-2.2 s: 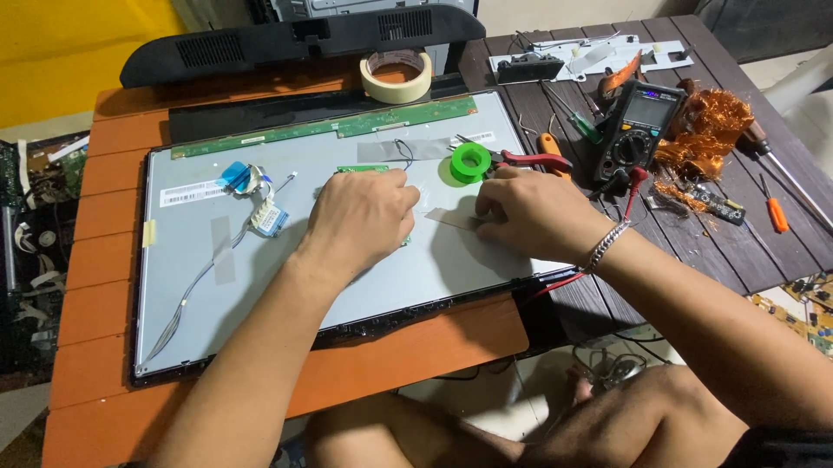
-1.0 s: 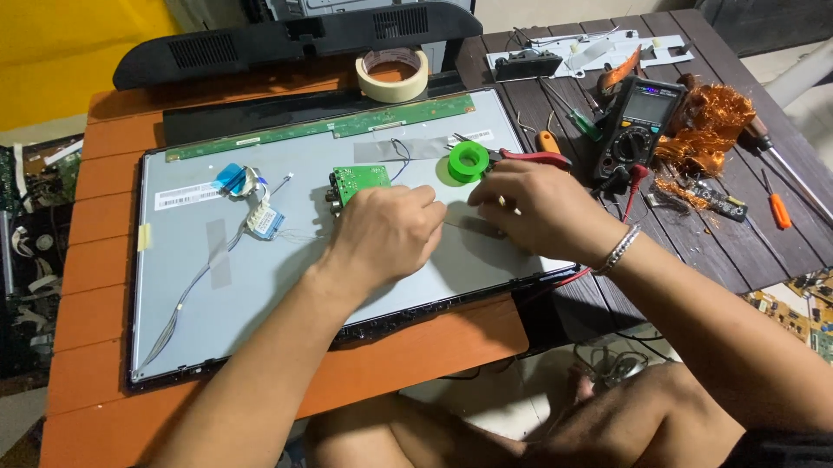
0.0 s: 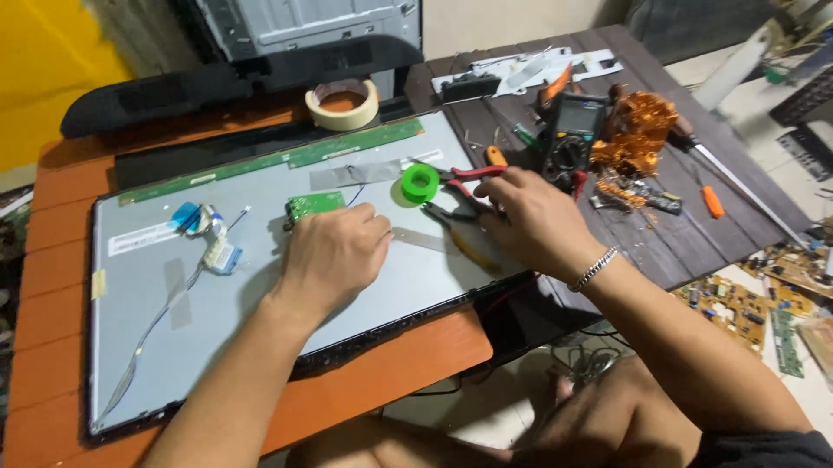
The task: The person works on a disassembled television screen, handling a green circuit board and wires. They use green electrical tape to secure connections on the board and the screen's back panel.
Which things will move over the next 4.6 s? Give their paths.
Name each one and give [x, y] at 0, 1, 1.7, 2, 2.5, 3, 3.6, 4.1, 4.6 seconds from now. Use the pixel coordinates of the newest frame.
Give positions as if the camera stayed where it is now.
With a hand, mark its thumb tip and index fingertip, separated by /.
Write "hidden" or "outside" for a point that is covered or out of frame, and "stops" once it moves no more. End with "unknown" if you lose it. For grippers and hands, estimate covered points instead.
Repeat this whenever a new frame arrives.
thin copper wire strand: [394, 234] [383, 238] hidden hidden hidden [401, 252] stops
left hand: [379, 231]/[369, 248] [359, 212]/[355, 226] [371, 236]/[373, 237] [374, 243]/[384, 237] [372, 246]/[380, 239] [370, 245]/[381, 240] [390, 247]/[385, 249] stops
right hand: [481, 223]/[483, 198] [421, 249]/[428, 232] [423, 246]/[428, 233] [422, 247]/[423, 235] [419, 254]/[420, 243] [423, 250]/[425, 236] [445, 249]/[451, 238] [442, 251]/[444, 234] [443, 253]/[440, 226]

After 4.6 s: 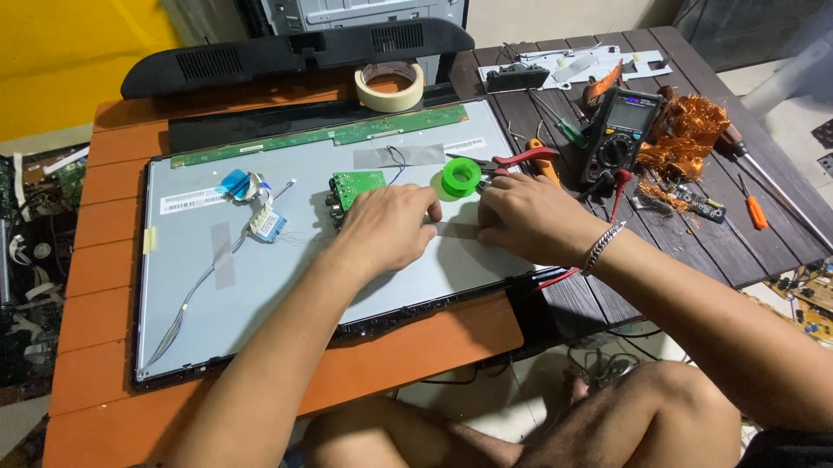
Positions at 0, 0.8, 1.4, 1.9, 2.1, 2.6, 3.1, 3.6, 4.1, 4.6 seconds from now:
thin metal cutter blade: [461, 231] [468, 193] [446, 190] [462, 189] [463, 188] [452, 188] [453, 185] [441, 193] [448, 190] [458, 188]
thin copper wire strand: [444, 233] hidden hidden [422, 204] hidden hidden hidden hidden hidden hidden
left hand: [431, 227]/[430, 227] [420, 204]/[416, 215] [405, 205]/[404, 213] [404, 205]/[405, 213] [406, 210]/[405, 217] [409, 210]/[404, 220] [408, 216]/[406, 221] stops
right hand: [481, 240]/[480, 212] [473, 222]/[472, 206] [453, 219]/[442, 195] [457, 216]/[441, 196] [458, 215]/[442, 195] [449, 212]/[440, 202] [456, 204]/[452, 200] [447, 213]/[440, 203] stops

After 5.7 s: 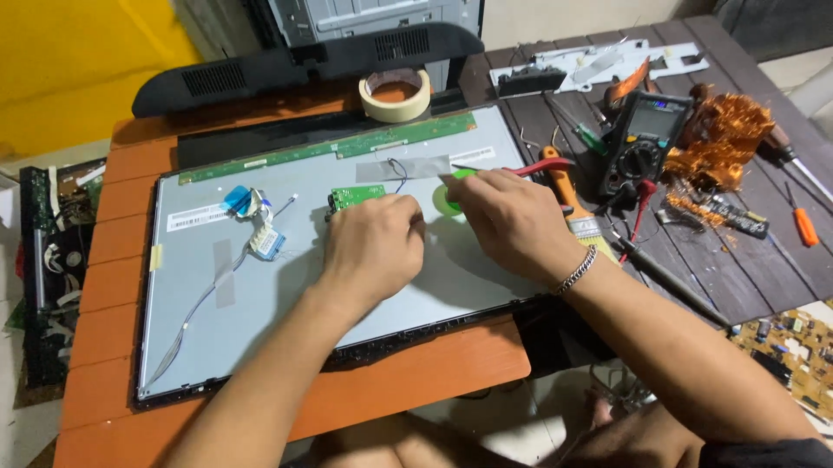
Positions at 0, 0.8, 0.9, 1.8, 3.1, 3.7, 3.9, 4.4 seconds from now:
thin metal cutter blade: [450, 181] [460, 179] [459, 180] hidden [450, 222] stops
left hand: [412, 224]/[411, 231] [431, 213]/[428, 213] [432, 216]/[431, 213] [410, 227]/[411, 237] [416, 231]/[410, 243] stops
right hand: [468, 198]/[457, 202] [453, 208]/[457, 208] [454, 210]/[461, 210] [461, 226]/[446, 188] [465, 233]/[451, 214] stops

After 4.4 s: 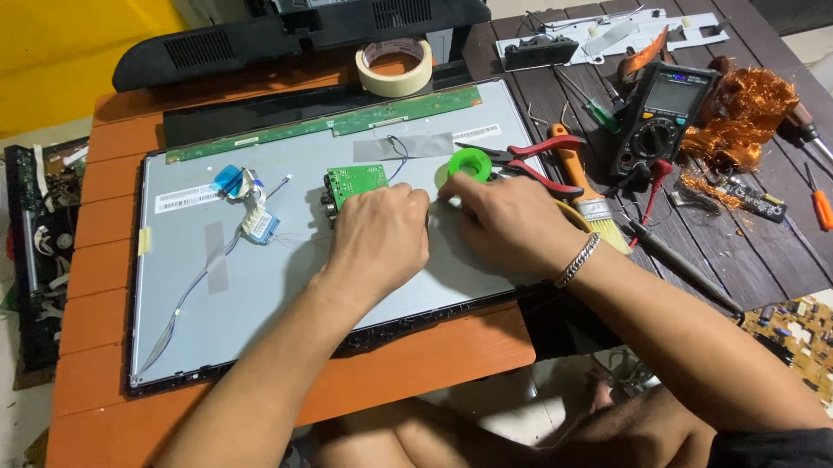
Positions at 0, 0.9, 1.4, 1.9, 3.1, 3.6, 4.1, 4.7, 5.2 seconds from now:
thin metal cutter blade: [450, 205] [464, 156] [467, 158] [458, 156] hidden hidden hidden hidden hidden
left hand: [413, 218]/[410, 226] [432, 202]/[441, 204] [438, 196]/[446, 190] [416, 196]/[409, 210] [406, 207]/[410, 213] stops
right hand: [464, 219]/[450, 196] [470, 181]/[454, 177] [466, 190]/[459, 182] [473, 191]/[462, 177] [447, 223]/[442, 229] [444, 230]/[440, 234] [439, 224]/[436, 230] [439, 234]/[440, 237] [441, 227]/[435, 230]

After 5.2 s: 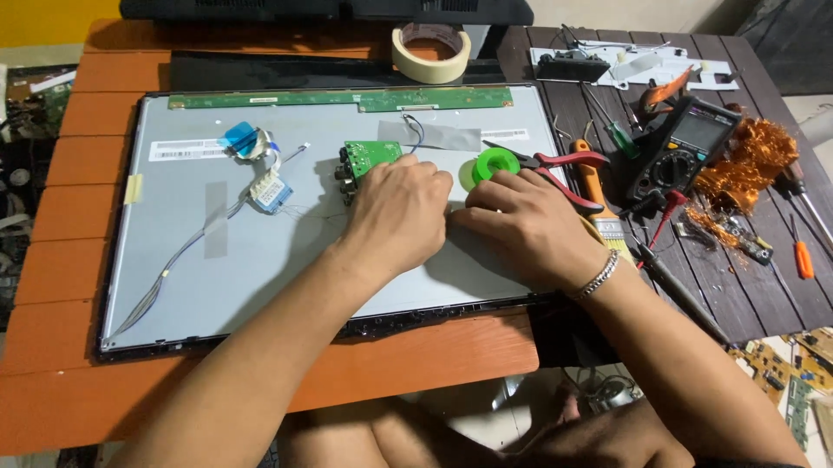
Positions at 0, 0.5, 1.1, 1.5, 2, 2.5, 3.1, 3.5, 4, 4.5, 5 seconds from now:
thin metal cutter blade: hidden hidden hidden [528, 244] [549, 200] hidden hidden hidden hidden hidden hidden
thin copper wire strand: hidden hidden [486, 185] [487, 187] [452, 198] hidden hidden hidden hidden hidden hidden
left hand: [427, 197]/[434, 208] [438, 175]/[431, 190] [471, 178]/[466, 186] [483, 180]/[480, 181] [441, 193]/[431, 199] [439, 194]/[432, 204] [433, 192]/[425, 199] [434, 194]/[426, 200] stops
right hand: [470, 223]/[462, 226] [512, 183]/[495, 186] [492, 184]/[490, 186] [490, 188]/[489, 200] [515, 187]/[509, 169] [478, 210]/[458, 217] [475, 215]/[466, 225] [469, 209]/[458, 218] [475, 208]/[459, 220] [477, 209]/[457, 221] [473, 210]/[467, 224]

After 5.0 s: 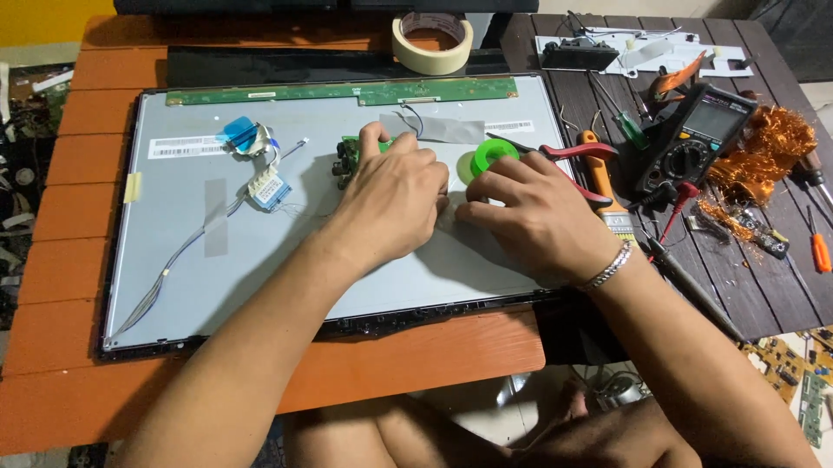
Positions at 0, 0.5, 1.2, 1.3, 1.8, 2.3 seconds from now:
left hand: [430, 191]/[431, 198] [425, 193]/[433, 197] [425, 189]/[431, 199] [431, 189]/[433, 200] [445, 190]/[435, 196] outside
right hand: [475, 204]/[469, 218] [474, 204]/[460, 217] [473, 205]/[459, 216] [472, 208]/[462, 220] [491, 197]/[484, 203] [599, 446]/[626, 420]

